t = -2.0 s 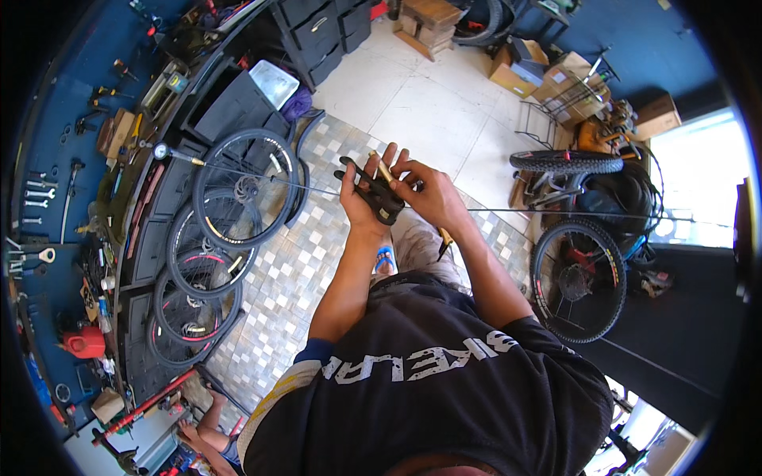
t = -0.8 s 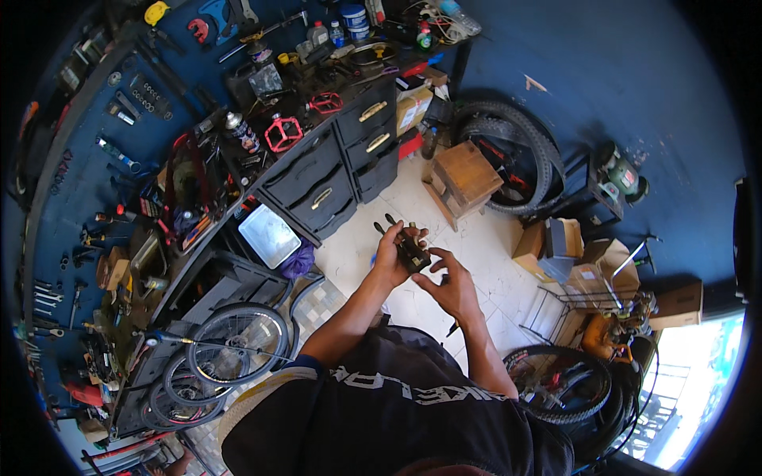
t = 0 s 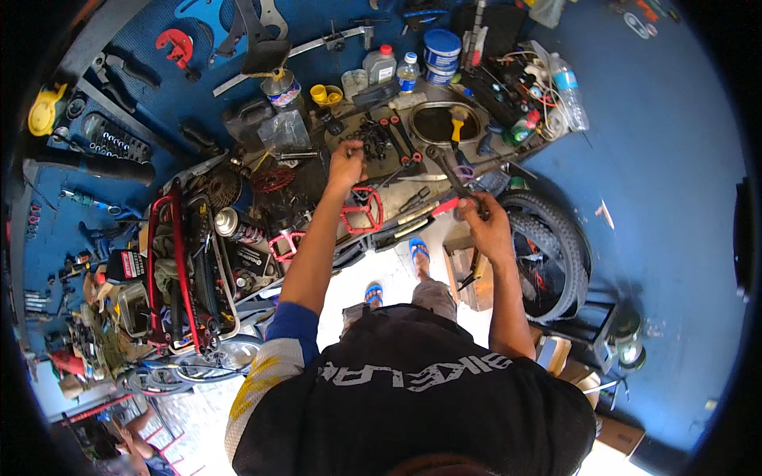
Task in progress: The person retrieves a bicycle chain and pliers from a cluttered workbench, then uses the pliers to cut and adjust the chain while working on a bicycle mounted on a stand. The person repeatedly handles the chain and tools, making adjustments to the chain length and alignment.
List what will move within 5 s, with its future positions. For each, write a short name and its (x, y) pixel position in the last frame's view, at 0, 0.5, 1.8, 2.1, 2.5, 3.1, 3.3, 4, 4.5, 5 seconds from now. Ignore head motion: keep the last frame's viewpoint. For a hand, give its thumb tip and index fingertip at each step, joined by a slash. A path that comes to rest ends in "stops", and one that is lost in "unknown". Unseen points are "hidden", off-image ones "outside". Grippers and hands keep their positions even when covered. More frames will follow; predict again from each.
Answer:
black suspension link with red bearings: (452, 176) (487, 106) (467, 92) (432, 110) (432, 116) (405, 127) (376, 129) (391, 144) (408, 139) (390, 129)
yellow utility knife: hidden hidden (523, 95) (523, 91) (500, 106) (461, 132) (471, 124) (460, 122) (435, 116) (434, 109)
left hand: (359, 151)/(362, 146) (361, 133)/(343, 126) (479, 104)/(464, 98) (423, 99)/(451, 106) (415, 107)/(446, 115) (397, 119)/(414, 126) (393, 128)/(388, 133) (413, 137)/(402, 138) (432, 133)/(421, 129) (406, 133)/(383, 116)
right hand: (461, 203)/(469, 202) (499, 123)/(505, 122) (483, 85)/(468, 76) (481, 74)/(471, 69) (466, 86)/(453, 77) (427, 107)/(416, 102) (434, 90)/(428, 90) (418, 71)/(423, 87) (443, 70)/(420, 78) (428, 112)/(431, 110)

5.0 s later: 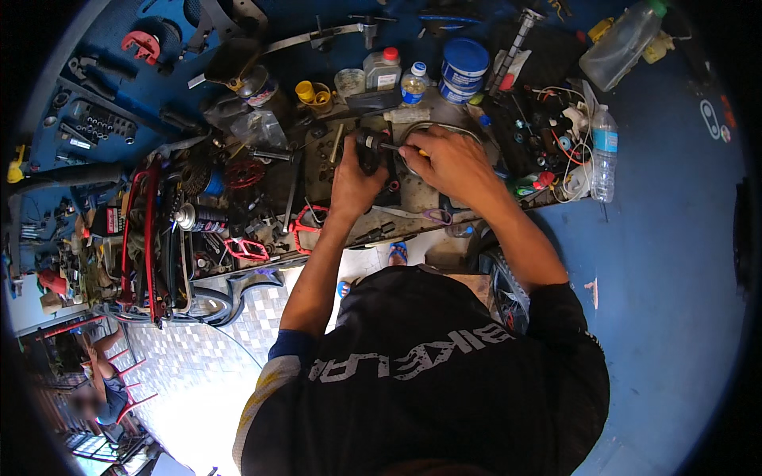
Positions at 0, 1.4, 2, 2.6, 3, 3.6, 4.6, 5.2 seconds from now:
black suspension link with red bearings: (368, 155) (387, 152) (390, 153) (378, 161) (337, 155) (374, 150) (335, 125) (328, 138)
yellow utility knife: (417, 151) hidden hidden (423, 142) (483, 142) (524, 163) (586, 141) hidden
left hand: (385, 164)/(365, 138) (400, 167)/(375, 130) (407, 164)/(378, 124) (395, 168)/(368, 142) (346, 163)/(325, 149) (377, 165)/(361, 133) (333, 126)/(324, 109) (304, 187)/(308, 200)
right hand: (406, 155)/(415, 150) (421, 142)/(432, 139) (411, 141)/(423, 140) (414, 143)/(422, 141) (478, 136)/(483, 143) (515, 153)/(517, 163) (576, 126)/(578, 138) (532, 105)/(536, 87)

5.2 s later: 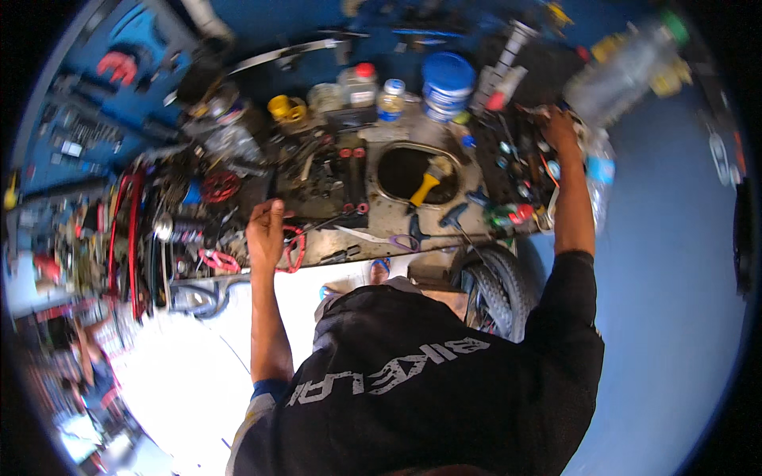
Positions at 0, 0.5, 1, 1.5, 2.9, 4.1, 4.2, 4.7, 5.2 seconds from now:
left hand: (276, 205)/(282, 216) (266, 263)/(264, 259) (254, 384)/(235, 382) (292, 447)/(285, 446) (271, 405)/(261, 399) (249, 318)/(237, 307) (246, 315)/(236, 303) (237, 313)/(233, 299) (287, 304)/(285, 287)
right hand: (535, 124)/(541, 105) (532, 103)/(541, 99) (343, 209)/(329, 181) (271, 442)/(248, 432) (266, 385)/(251, 362) (278, 307)/(278, 296) (279, 307)/(277, 296) (272, 338)/(272, 321) (322, 314)/(324, 292)

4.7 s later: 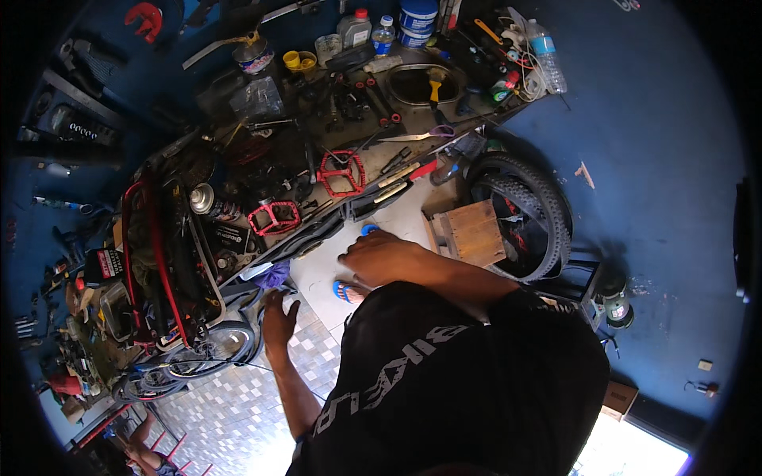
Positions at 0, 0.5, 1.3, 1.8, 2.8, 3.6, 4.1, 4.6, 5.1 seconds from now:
red bicycle rear frame triangle: (149, 256) (149, 256) (149, 256) (149, 256) (148, 226) hidden hidden hidden hidden
left hand: (297, 301)/(286, 288) (357, 243)/(346, 229) (346, 263)/(329, 257) (305, 350)/(291, 347) (277, 385)/(264, 380) (199, 350)/(194, 332) (345, 184)/(341, 170) (352, 163)/(344, 152) (348, 165)/(339, 155)
right hand: (362, 278)/(353, 263) (404, 222)/(393, 204) (342, 173)/(329, 169) (242, 290)/(225, 284) (173, 251)/(171, 231) unknown

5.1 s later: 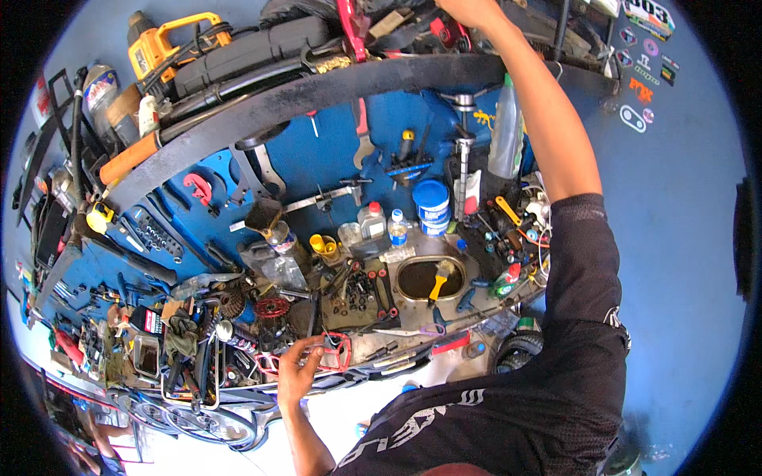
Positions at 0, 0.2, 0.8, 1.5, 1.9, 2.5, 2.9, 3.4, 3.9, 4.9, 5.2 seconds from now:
red bicycle rear frame triangle: (393, 24) (347, 43) hidden hidden hidden hidden hidden hidden hidden hidden hidden
black pliers: hidden hidden hidden (476, 243) (475, 230) (491, 201) (492, 191) (549, 152) (476, 245) (268, 457) (262, 435)
left hand: (320, 350)/(319, 340) (321, 352)/(319, 341) (337, 358)/(337, 348) (336, 384)/(331, 374) (338, 376)/(334, 367) (342, 370)/(338, 359) (343, 375)/(339, 366) (340, 380)/(335, 370) (367, 361)/(364, 350) outside outside
right hand: outside outside (574, 113)/(566, 102) (478, 222)/(477, 220) (483, 211)/(479, 205) (504, 178)/(507, 172) (514, 170)/(515, 165) (543, 143)/(549, 140) (487, 209)/(485, 206) (255, 431)/(252, 427) (244, 430)/(243, 429)

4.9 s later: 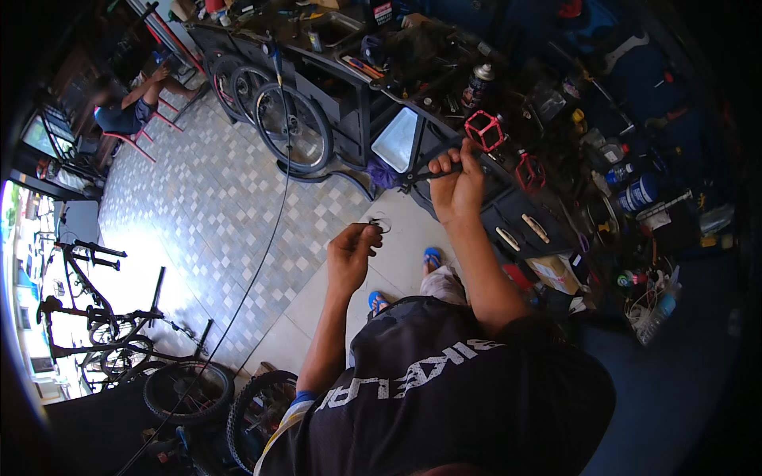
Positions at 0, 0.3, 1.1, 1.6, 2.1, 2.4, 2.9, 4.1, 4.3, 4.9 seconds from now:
black pliers: (429, 175) (428, 158) (380, 158) (252, 233) (205, 307) (191, 295) (141, 303) (172, 306) (168, 308) (170, 316)
bicycle chain: (187, 333) (187, 333) (187, 333) (187, 333) (187, 333) (187, 333) (187, 333) (202, 344) stops
left hand: (373, 227)/(379, 230) (379, 189)/(377, 192) (346, 139)/(331, 135) (255, 248)/(257, 243) (190, 317)/(189, 316) (173, 317)/(172, 317) (142, 337)/(144, 337) (204, 338)/(204, 339) (206, 338)/(207, 340) (201, 337)/(200, 338)
right hand: (469, 145)/(465, 140) (428, 138)/(423, 137) (367, 139)/(363, 141) (230, 203)/(232, 207) (207, 324)/(199, 316) (184, 309)/(186, 311) (137, 313)/(141, 315) (177, 307)/(180, 307) (173, 311)/(176, 311) (174, 320)/(178, 320)

